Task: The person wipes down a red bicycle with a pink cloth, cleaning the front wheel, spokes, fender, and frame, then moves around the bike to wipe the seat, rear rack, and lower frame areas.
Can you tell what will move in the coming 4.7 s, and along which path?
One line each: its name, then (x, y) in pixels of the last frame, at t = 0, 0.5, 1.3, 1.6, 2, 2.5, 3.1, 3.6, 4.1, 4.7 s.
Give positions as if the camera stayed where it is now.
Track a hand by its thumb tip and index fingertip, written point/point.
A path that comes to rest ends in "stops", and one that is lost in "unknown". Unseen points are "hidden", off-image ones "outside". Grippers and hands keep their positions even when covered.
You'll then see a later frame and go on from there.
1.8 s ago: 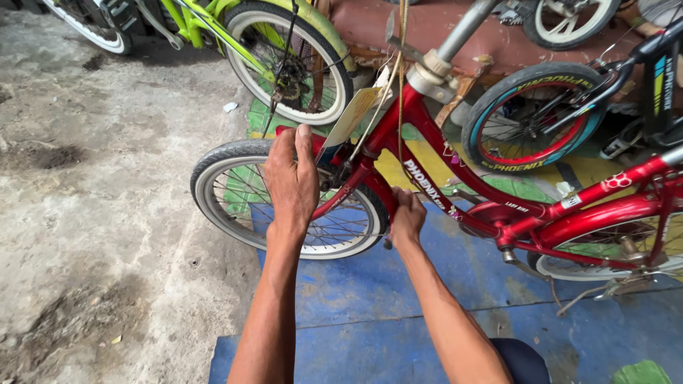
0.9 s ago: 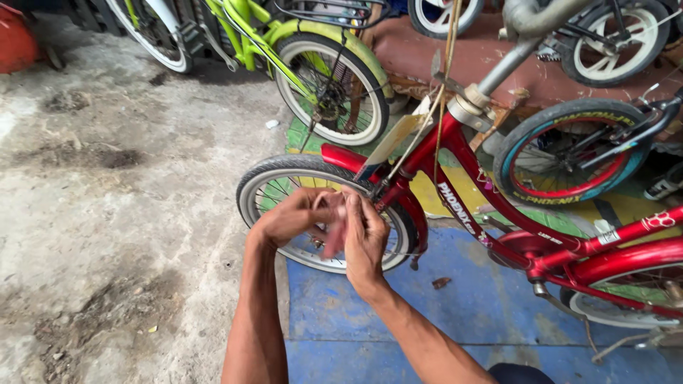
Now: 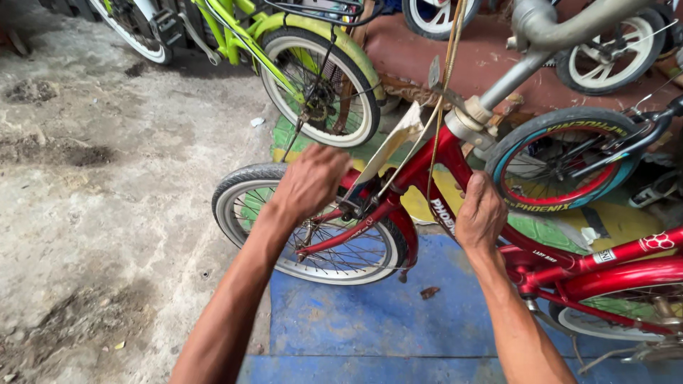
pink cloth: (315, 237) (314, 233) (339, 225) (345, 230) (349, 230) (311, 234) (383, 220) (365, 242) (366, 236) (323, 264)
left hand: (344, 167)/(342, 162) (306, 222)/(309, 212) (339, 237)/(337, 220) (354, 237)/(352, 227) (358, 239)/(355, 228) (306, 257)/(316, 238) (368, 238)/(383, 214) (360, 259)/(373, 238) (353, 251)/(362, 236) (308, 279)/(325, 256)

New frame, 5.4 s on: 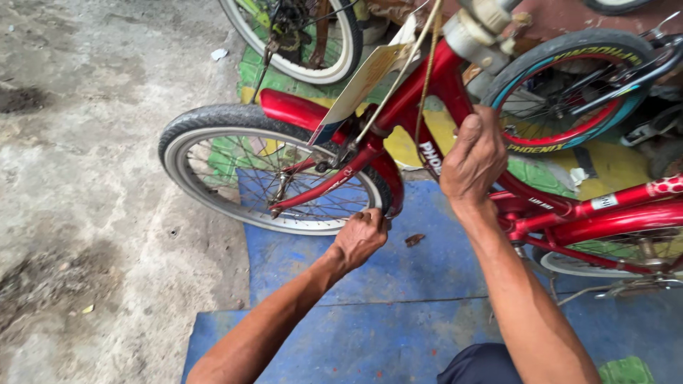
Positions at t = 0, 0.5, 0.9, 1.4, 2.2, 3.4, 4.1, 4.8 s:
pink cloth: (375, 214) hidden hidden hidden (320, 255) (326, 151) (324, 161) (336, 147)
red bicycle: (431, 160) (429, 158) (431, 158) (431, 158) (441, 181) (454, 192) (451, 198) (452, 197)
left hand: (369, 230)/(372, 220) (374, 235)/(380, 227) (319, 211)/(324, 205) (306, 84)/(309, 93) (316, 213)/(314, 226) (320, 158)/(324, 149) (319, 177)/(324, 172) (326, 164)/(333, 149)
right hand: (474, 114)/(463, 112) (472, 113)/(463, 114) (472, 114)/(463, 118) (472, 113)/(463, 111) (444, 137)/(464, 110) (447, 152)/(474, 130) (435, 149)/(460, 127) (443, 162)/(470, 143)

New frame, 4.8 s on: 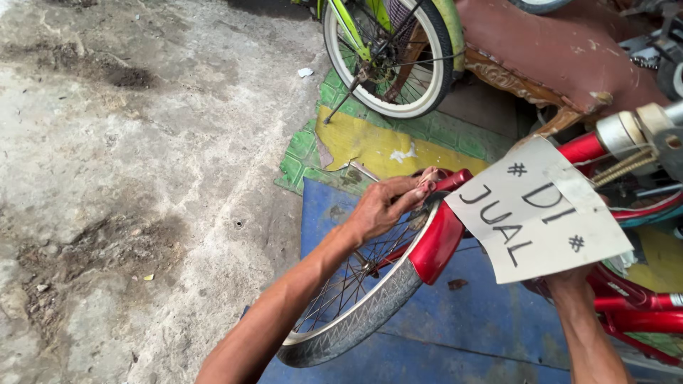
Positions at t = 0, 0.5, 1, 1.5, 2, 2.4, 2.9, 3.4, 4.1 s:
pink cloth: (429, 180) (356, 226) (383, 213) (425, 184) (370, 206) (437, 222) (427, 328) (438, 344) (438, 275)
red bicycle: (523, 251) (523, 255) (526, 256) (525, 251) (520, 243) (515, 234) (534, 238) (542, 249) (512, 236)
left hand: (417, 194)/(424, 181) (356, 238)/(356, 232) (381, 228)/(379, 211) (417, 194)/(424, 186) (367, 192)/(374, 195) (436, 223)/(436, 211) (408, 345)/(432, 318) (419, 380)/(450, 345) (325, 259)/(334, 222)
right hand: (531, 216)/(560, 204) (531, 221)/(558, 210) (532, 220)/(559, 209) (530, 218)/(555, 209) (530, 201)/(566, 191) (531, 196)/(564, 184) (521, 227)/(588, 193) (444, 358)/(403, 337) (449, 279)/(440, 265)

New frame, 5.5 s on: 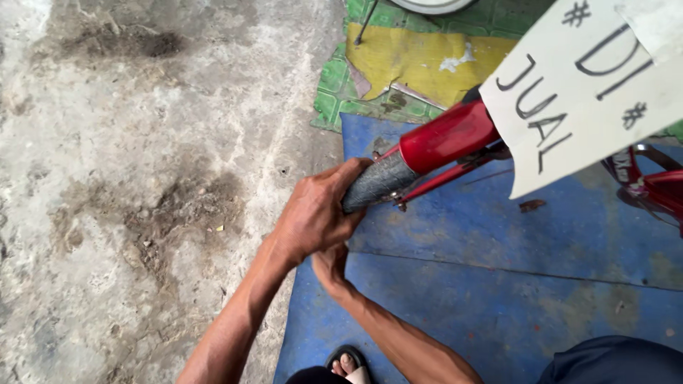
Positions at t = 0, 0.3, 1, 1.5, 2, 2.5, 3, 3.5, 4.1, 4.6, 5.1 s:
pink cloth: hidden (357, 230) (421, 199) (424, 217) (404, 200) hidden hidden hidden (377, 207) (406, 213) (410, 195)
red bicycle: (523, 149) (529, 146) (539, 136) (524, 137) (515, 135) (511, 136) (519, 136) (516, 133) (517, 132) (519, 132) (520, 125)
left hand: (359, 208)/(372, 163) (360, 207)/(369, 161) (318, 219)/(305, 205) (361, 210)/(353, 182) (361, 211)/(353, 183) (369, 213)/(353, 182) (361, 210)/(352, 180) (355, 195)/(341, 167) (350, 195)/(332, 155) (300, 216)/(271, 191) (300, 215)/(280, 199)
right hand: (309, 229)/(312, 229) (363, 225)/(352, 223) (436, 174)/(439, 180) (455, 203)/(441, 202) (397, 178)/(399, 175) (354, 188)/(358, 182) (323, 194)/(331, 179) (310, 206)/(309, 198) (385, 184)/(377, 188) (422, 195)/(410, 202) (406, 183)/(412, 188)

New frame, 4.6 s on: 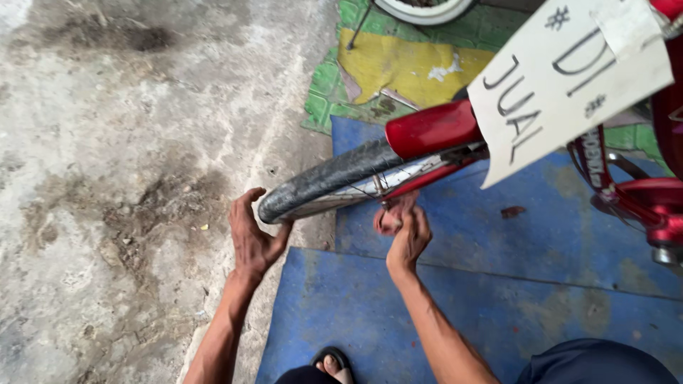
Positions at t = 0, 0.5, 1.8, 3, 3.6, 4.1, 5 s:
pink cloth: (393, 214) (397, 197) hidden (404, 220) (402, 193) (410, 202) (364, 198)
red bicycle: (502, 139) (503, 132) (491, 139) (496, 132) (493, 126) stops
left hand: (288, 215)/(260, 189) (288, 215)/(268, 198) (287, 206)/(262, 178) (296, 221)/(261, 200) (294, 207)/(272, 190) (303, 195)/(279, 175) (301, 202)/(278, 178)
right hand: (408, 197)/(397, 204) (394, 185)/(399, 190) (412, 179)/(415, 169) (413, 213)/(404, 222) (410, 178)/(418, 190) (415, 191)/(415, 193) (377, 181)/(372, 176)

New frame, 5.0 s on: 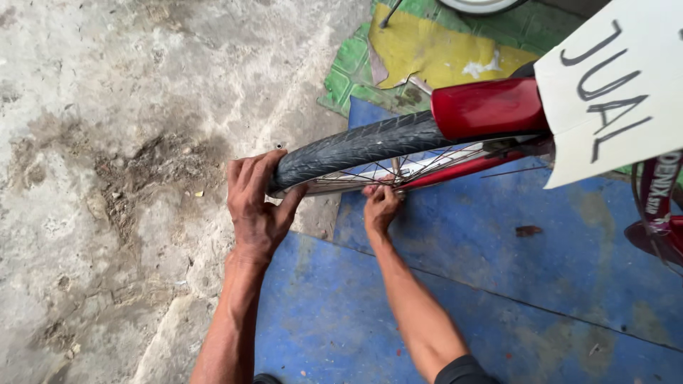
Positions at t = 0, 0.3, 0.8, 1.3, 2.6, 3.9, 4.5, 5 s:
pink cloth: (372, 191) (371, 190) (367, 189) hidden (421, 192) (424, 174) (373, 186) (333, 193)
left hand: (305, 184)/(282, 152) (306, 179)/(283, 149) (304, 182)/(282, 149) (306, 179)/(282, 149) (298, 184)/(279, 163) (333, 185)/(313, 156) stops
right hand: (389, 175)/(385, 168) (428, 182)/(427, 170) (377, 176)/(373, 178) (298, 190)/(294, 191) (428, 173)/(431, 189) (414, 168)/(427, 161) (377, 179)/(373, 182) (305, 194)/(305, 193)

